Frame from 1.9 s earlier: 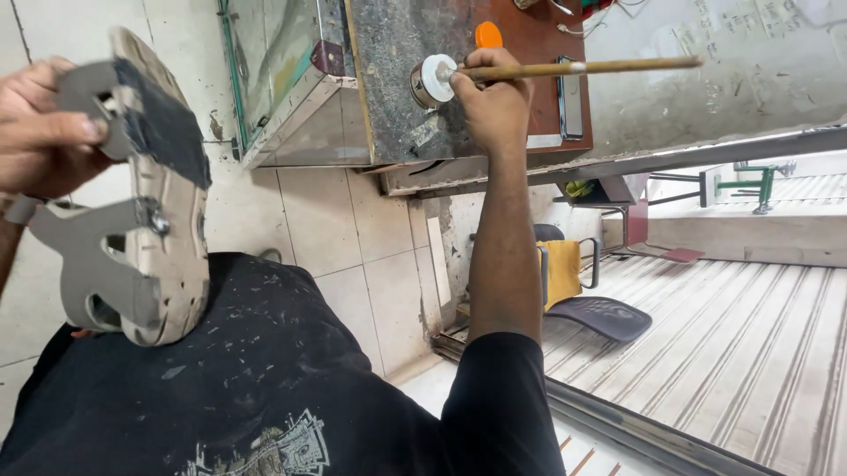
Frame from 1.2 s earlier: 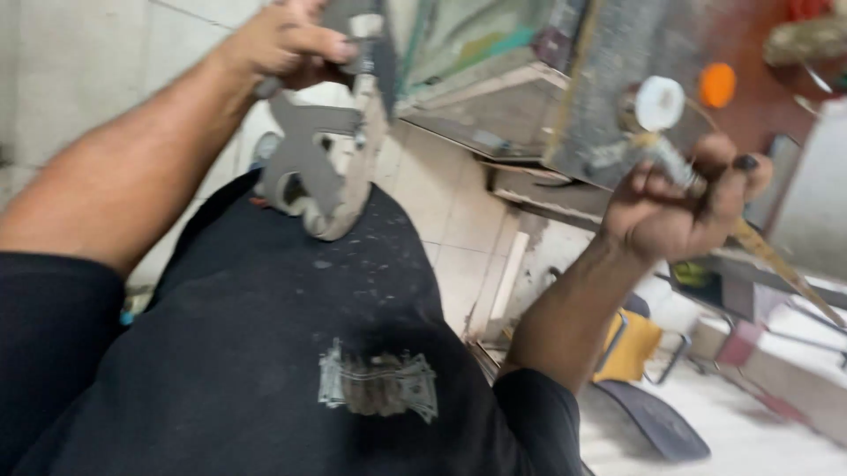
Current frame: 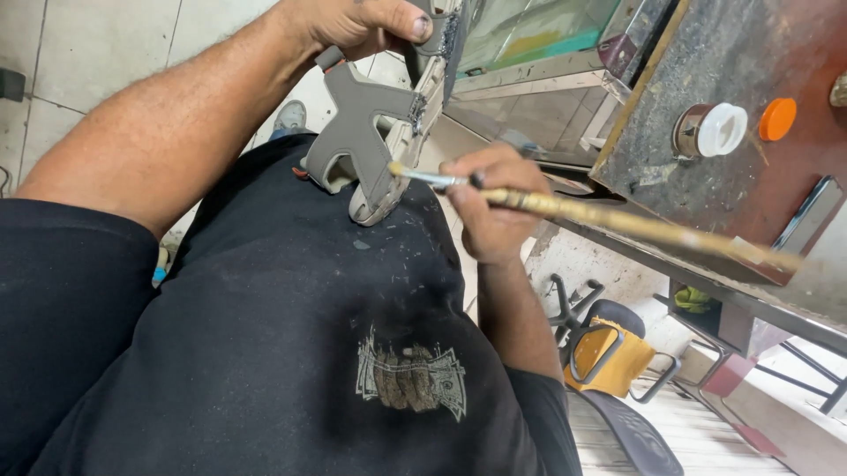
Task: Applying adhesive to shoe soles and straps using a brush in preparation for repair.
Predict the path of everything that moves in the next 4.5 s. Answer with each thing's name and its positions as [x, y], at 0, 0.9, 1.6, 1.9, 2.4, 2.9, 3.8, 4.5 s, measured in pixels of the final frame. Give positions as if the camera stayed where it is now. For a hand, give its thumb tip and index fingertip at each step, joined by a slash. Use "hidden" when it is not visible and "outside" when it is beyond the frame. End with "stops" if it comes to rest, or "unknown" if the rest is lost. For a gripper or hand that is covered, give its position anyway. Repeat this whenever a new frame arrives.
long wooden-handled brush: [589, 216] [640, 211] [652, 175] [634, 169] [611, 205] [609, 227] [618, 227] [691, 112]
left hand: [425, 32]/[428, 30] [442, 49]/[465, 18] [436, 50]/[467, 15] [438, 47]/[462, 18] [436, 42]/[454, 20] [435, 39]/[444, 33] [431, 43]/[448, 19] [417, 35]/outside
right hand: [457, 183]/[475, 192] [503, 130]/[516, 139] [481, 151]/[495, 151] [478, 161]/[490, 162] [449, 196]/[468, 202] [451, 199]/[461, 211] [451, 175]/[461, 191] [521, 50]/[534, 64]

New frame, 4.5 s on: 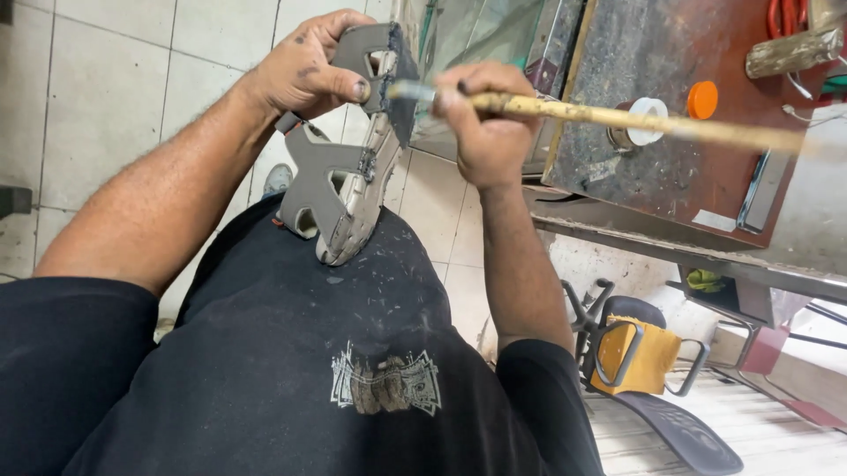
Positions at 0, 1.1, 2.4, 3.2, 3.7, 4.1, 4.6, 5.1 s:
grey strap sandal: [363, 145] [351, 109] [383, 141] [380, 160] [372, 166] [373, 170] [367, 168] [379, 160]
long wooden-handled brush: [596, 115] [639, 37] [840, 189] [712, 237] [551, 204] [534, 197] [516, 197] [515, 198]
left hand: [362, 97]/[379, 46] [327, 83]/[359, 3] [392, 73]/[407, 55] [388, 120]/[394, 105] [384, 116]/[389, 92] [377, 127]/[372, 104] [348, 151]/[340, 143] [395, 217]/[374, 121]
right hand: [446, 94]/[459, 103] [448, 37]/[456, 48] [684, 139]/[696, 132] [693, 195]/[665, 195] [459, 194]/[474, 191] [452, 190]/[467, 186] [429, 181]/[441, 180] [435, 173]/[447, 170]

